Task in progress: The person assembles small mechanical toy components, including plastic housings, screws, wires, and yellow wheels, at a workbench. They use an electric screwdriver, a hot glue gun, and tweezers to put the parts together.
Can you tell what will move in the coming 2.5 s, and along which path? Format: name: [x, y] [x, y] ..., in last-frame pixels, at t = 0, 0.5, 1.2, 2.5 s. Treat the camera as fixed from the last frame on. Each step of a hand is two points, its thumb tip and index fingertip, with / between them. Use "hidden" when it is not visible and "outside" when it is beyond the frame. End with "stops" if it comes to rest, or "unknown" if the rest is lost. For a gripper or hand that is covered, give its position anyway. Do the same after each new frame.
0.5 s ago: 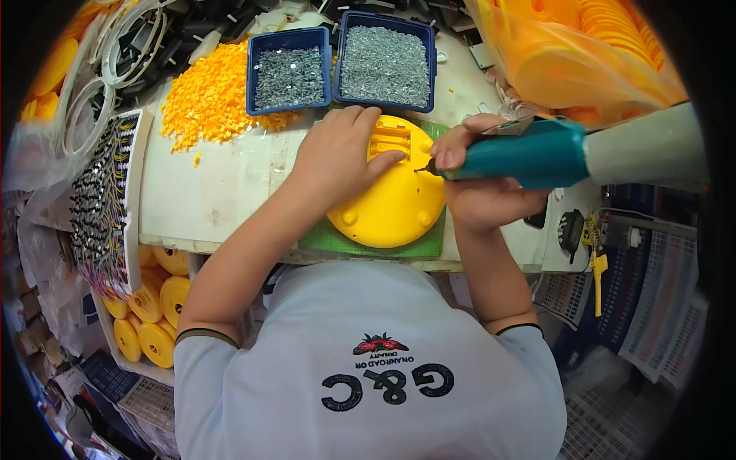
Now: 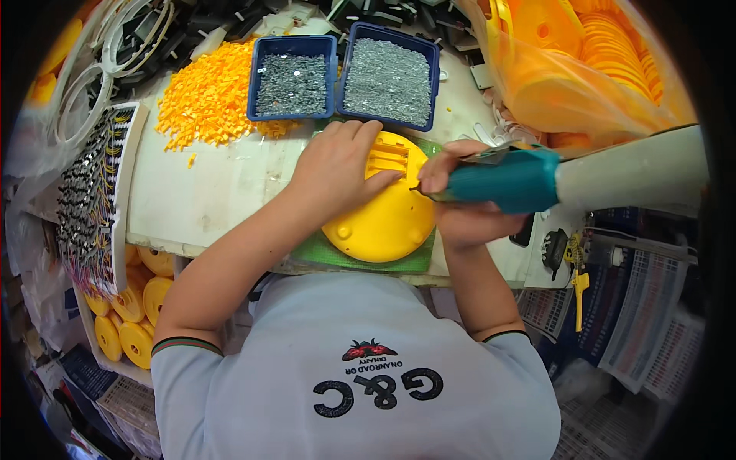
teal electric screwdriver: [506, 182] [434, 215] [450, 114] [436, 85]
left hand: [388, 169]/[376, 127] [370, 141]/[371, 117] [351, 188]/[328, 148] [371, 161]/[365, 122]
right hand: [533, 214]/[446, 157] [432, 219]/[352, 194] [512, 144]/[368, 87] [487, 95]/[377, 80]

